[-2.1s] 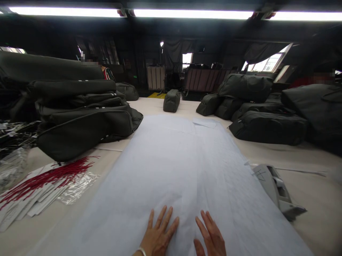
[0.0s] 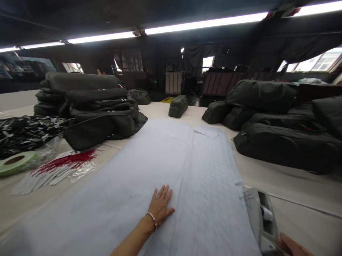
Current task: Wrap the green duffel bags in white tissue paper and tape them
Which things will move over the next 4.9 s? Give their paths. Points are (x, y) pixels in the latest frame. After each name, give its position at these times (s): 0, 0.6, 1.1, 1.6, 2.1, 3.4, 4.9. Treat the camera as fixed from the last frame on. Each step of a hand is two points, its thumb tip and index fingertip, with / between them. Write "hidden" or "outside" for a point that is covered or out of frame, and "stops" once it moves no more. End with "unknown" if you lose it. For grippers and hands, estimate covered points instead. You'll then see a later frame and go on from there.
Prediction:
white tissue paper sheet: (168, 185) (168, 185) (168, 185) (168, 185) (168, 185) (166, 179) (148, 218)
piece of clear tape: hidden hidden (179, 173) (182, 174) (182, 158) stops
left hand: (172, 209)/(172, 190) (177, 213)/(173, 191) (178, 213)/(174, 191) (178, 213)/(174, 191) (174, 202)/(171, 185) (160, 182)/(160, 169) outside

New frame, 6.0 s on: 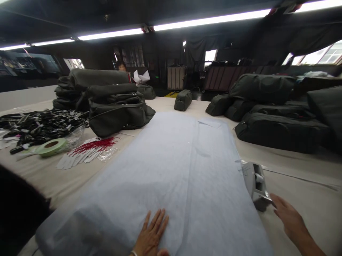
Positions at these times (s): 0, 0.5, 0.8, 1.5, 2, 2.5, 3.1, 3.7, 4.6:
white tissue paper sheet: (174, 174) (174, 174) (174, 174) (174, 174) (174, 174) (174, 174) (181, 154) (175, 162) (170, 170)
left hand: (168, 254)/(168, 217) outside/(169, 218) outside/(170, 218) outside/(170, 217) outside/(170, 217) outside/(170, 217) (184, 193)/(180, 176) outside/(154, 224) outside/(163, 249)

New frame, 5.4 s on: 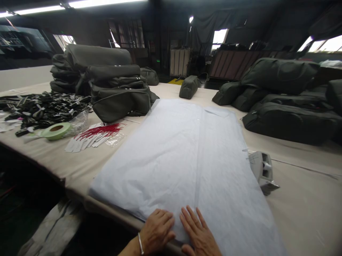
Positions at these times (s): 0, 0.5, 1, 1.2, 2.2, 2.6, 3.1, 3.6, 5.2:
white tissue paper sheet: (184, 156) (186, 154) (185, 154) (187, 151) (189, 146) (183, 150) (187, 150) (186, 156) (188, 152)
left hand: (175, 234)/(176, 223) (154, 218)/(160, 215) (154, 216)/(157, 215) (156, 210)/(158, 199) (95, 200)/(92, 200) (105, 194)/(106, 199) (172, 235)/(172, 227) (177, 235)/(178, 232) outside/(190, 239)
right hand: (181, 248)/(180, 218) (185, 253)/(181, 221) (183, 243)/(178, 222) (183, 224)/(180, 200) (176, 205)/(176, 183) (174, 208)/(172, 188) (174, 212)/(172, 187) (219, 183)/(219, 169) (278, 191)/(282, 191)

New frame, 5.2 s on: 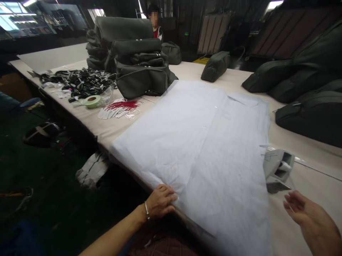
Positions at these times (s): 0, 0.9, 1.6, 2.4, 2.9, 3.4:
piece of clear tape: (286, 187) (239, 172) (195, 155) stops
piece of clear tape: hidden hidden hidden (283, 181) (299, 190) hidden
left hand: (176, 211)/(178, 198) (175, 208)/(179, 190) (175, 211)/(179, 190) (164, 203)/(173, 197) (165, 208)/(173, 198) (167, 214)/(173, 199)
right hand: (288, 192)/(293, 194) (232, 169)/(233, 170) (194, 157)/(198, 155) (288, 175)/(287, 179) (291, 180)/(292, 182) unknown

